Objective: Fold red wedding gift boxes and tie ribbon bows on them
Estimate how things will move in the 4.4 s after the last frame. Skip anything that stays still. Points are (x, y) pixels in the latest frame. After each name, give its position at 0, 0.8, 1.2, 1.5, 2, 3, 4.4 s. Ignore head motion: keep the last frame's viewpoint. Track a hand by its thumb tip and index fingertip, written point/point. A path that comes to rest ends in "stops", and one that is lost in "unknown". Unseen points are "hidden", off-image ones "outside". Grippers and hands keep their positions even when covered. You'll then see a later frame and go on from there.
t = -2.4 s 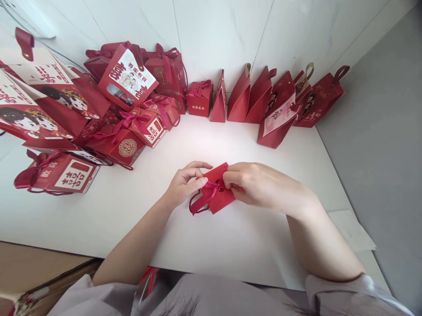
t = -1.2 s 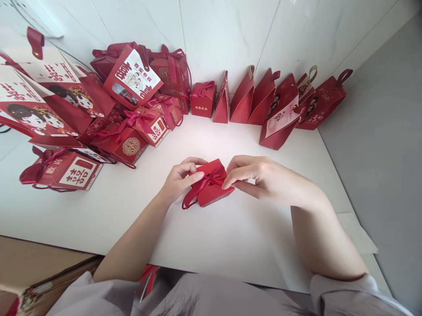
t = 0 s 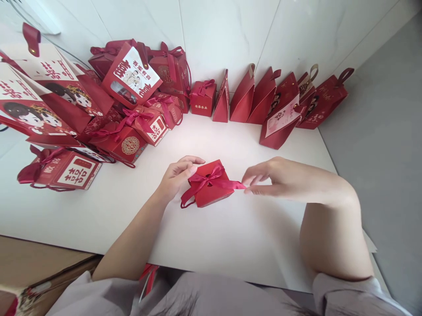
left hand: (198, 167)/(191, 181) (211, 182)/(208, 181) (211, 183)/(207, 181) (195, 175)/(197, 170) (193, 173)/(190, 172) (197, 198)/(192, 208) (191, 194)/(190, 197)
right hand: (248, 190)/(247, 193) (232, 187)/(237, 193) (238, 187)/(247, 192) (238, 177)/(240, 180) (225, 181)/(229, 179) (222, 181)/(234, 186) (222, 185)/(234, 188)

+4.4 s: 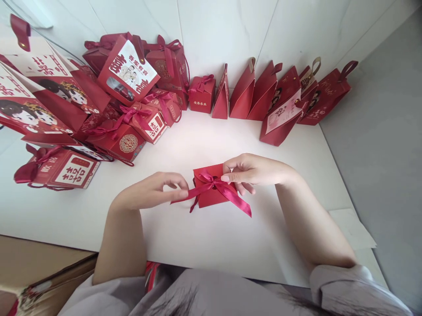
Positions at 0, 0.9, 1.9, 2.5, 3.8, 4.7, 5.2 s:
left hand: (190, 192)/(189, 195) (211, 178)/(204, 180) (209, 180)/(199, 189) (211, 186)/(193, 191) (203, 186)/(184, 189) (201, 175)/(193, 186) (201, 177)/(189, 188)

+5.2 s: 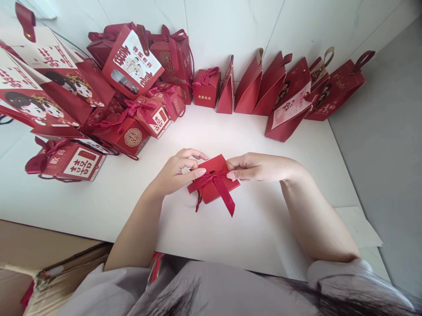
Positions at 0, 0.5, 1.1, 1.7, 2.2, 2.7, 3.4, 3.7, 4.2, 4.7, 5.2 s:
small red gift box with ribbon bow: (213, 179) (213, 178) (216, 187) (217, 182) (213, 175) (208, 171) (206, 170) (208, 172) (213, 179) stops
left hand: (205, 171)/(193, 181) (202, 161)/(195, 180) (219, 182)/(199, 187) (212, 170)/(204, 181) (206, 167)/(197, 176) (195, 155)/(193, 168) (193, 150)/(194, 158) (207, 164)/(201, 154) (213, 177)/(210, 173) (212, 176)/(211, 175) (209, 177)/(209, 176)
right hand: (227, 177)/(238, 180) (233, 179)/(238, 185) (218, 168)/(229, 177) (225, 160)/(227, 168) (201, 209)/(204, 207) (203, 200)/(192, 200) (222, 229)/(235, 230) (233, 186)/(244, 195) (222, 159)/(224, 171) (217, 169)/(218, 176) (217, 168)/(217, 175)

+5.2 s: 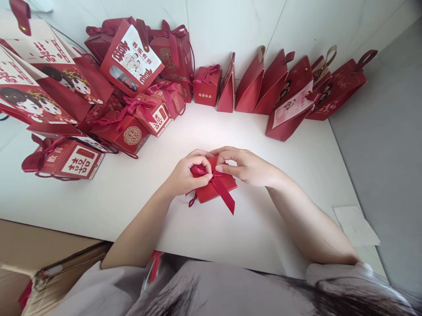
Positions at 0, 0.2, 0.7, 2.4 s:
small red gift box with ribbon bow: (214, 179) (214, 180) (212, 179) (232, 132)
left hand: (210, 176)/(210, 175) (209, 176)/(209, 175) (203, 162)/(203, 163) (214, 142)/(220, 135)
right hand: (218, 167)/(218, 175) (217, 167)/(219, 174) (224, 159)/(216, 162) (248, 141)/(238, 130)

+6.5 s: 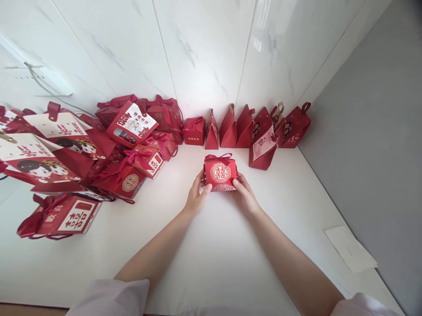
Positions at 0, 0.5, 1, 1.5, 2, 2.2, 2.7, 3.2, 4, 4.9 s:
left hand: (210, 185)/(207, 169) (210, 187)/(206, 170) (217, 189)/(201, 167) (207, 182)/(206, 171) (206, 182)/(207, 173) (207, 182)/(207, 173) (207, 181)/(207, 173) (207, 181)/(207, 172) (200, 174)/(205, 169) (204, 179)/(209, 167)
right hand: (234, 180)/(231, 172) (242, 174)/(232, 169) (236, 177)/(232, 175) (235, 181)/(229, 166) stops

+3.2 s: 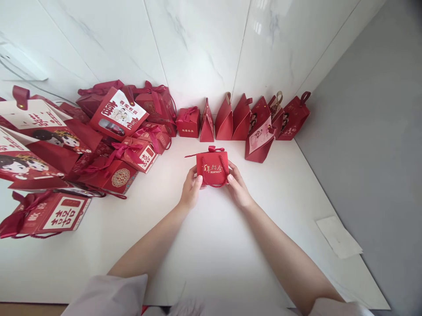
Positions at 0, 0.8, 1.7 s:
left hand: (201, 175)/(201, 166) (194, 168)/(199, 162) (197, 174)/(203, 161)

